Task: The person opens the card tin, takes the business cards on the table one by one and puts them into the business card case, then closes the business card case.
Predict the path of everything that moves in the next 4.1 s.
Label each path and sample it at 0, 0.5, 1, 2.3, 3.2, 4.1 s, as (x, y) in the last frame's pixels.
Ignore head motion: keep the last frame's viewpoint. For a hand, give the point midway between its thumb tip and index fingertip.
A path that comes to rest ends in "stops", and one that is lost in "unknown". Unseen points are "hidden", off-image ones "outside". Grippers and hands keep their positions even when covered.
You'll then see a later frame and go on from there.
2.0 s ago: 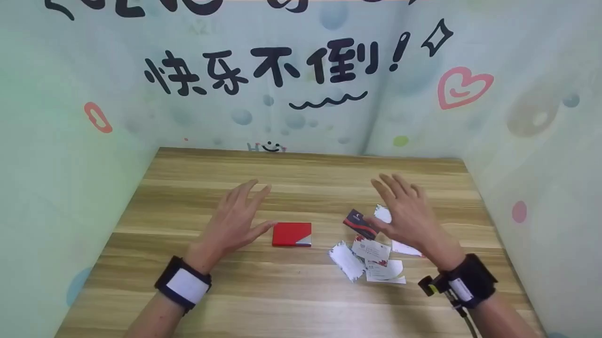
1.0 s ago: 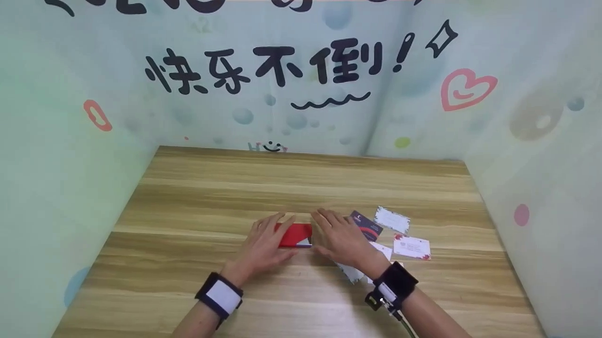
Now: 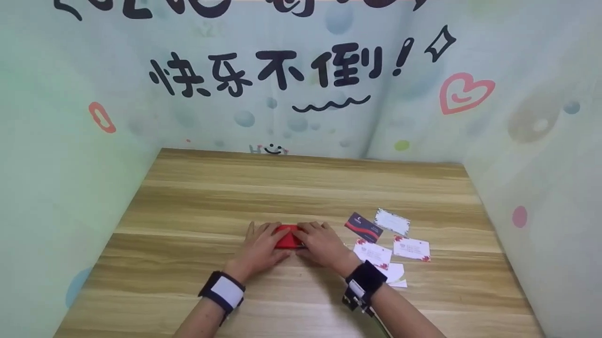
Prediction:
left hand: (289, 233) (286, 231) (285, 232) (292, 227) (285, 203) (286, 215)
right hand: (292, 234) (293, 233) (292, 232) (293, 223) (304, 204) (308, 212)

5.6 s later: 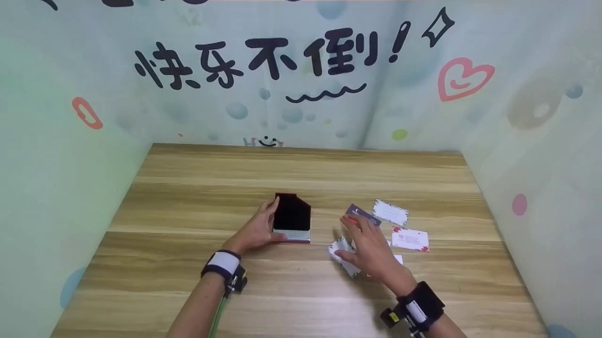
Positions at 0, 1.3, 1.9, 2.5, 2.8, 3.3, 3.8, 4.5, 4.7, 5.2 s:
white business card with red flowers: (371, 245) (371, 245) (371, 245) (368, 245) (368, 245) (368, 245) (367, 238) (354, 228) (346, 223) (333, 214)
right hand: (337, 228) (374, 241) (376, 240) (373, 239) (373, 237) (374, 237) (373, 233) (362, 222) (355, 217) (341, 206)

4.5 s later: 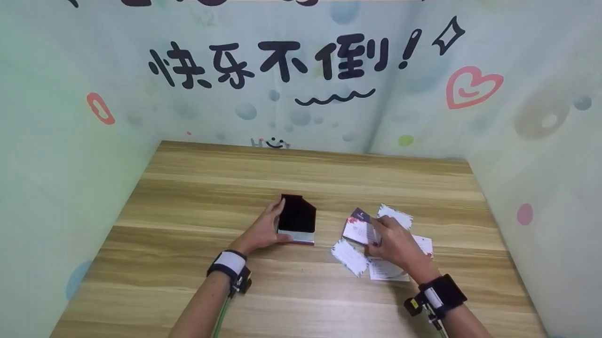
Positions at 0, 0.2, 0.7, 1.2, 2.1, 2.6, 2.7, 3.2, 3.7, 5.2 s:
white business card with red flowers: (359, 231) (352, 226) (339, 216) (325, 213) (300, 214) (296, 216) (296, 216) (295, 216) (294, 217) (293, 226)
right hand: (367, 226) (360, 221) (346, 209) (331, 206) (307, 206) (303, 210) (303, 210) (303, 211) (303, 213) (302, 226)

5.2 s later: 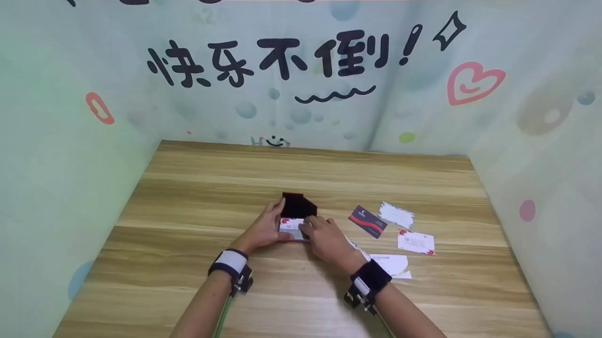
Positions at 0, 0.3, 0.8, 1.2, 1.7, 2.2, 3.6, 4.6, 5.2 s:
right hand: (303, 224) (303, 226) (302, 227) (300, 227) (303, 234) (314, 239) (338, 250) (352, 252) (352, 253)

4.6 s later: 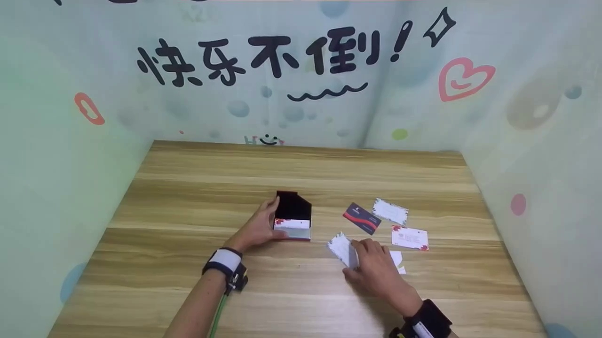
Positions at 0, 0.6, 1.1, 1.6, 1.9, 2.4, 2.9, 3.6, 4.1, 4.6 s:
white business card with blue-green patterned border: (344, 251) (343, 251) (344, 251) (342, 249) (341, 247) (336, 242) (335, 240) (333, 233) (326, 225) (317, 220)
right hand: (347, 249) (346, 250) (349, 245) (348, 244) (349, 241) (344, 237) (343, 233) (341, 226) (336, 219) (327, 214)

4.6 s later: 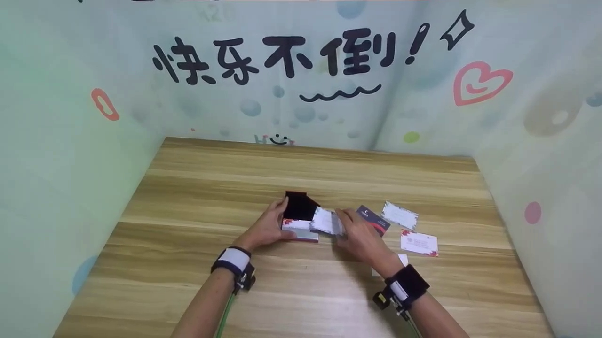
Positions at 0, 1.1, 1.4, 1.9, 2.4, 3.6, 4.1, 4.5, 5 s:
white business card with blue-green patterned border: (327, 222) (309, 216) (303, 215) (299, 216) (297, 216) (296, 220) stops
right hand: (336, 216) (317, 212) (312, 210) (307, 212) (304, 213) (306, 224) (307, 225) (308, 227) (313, 227)

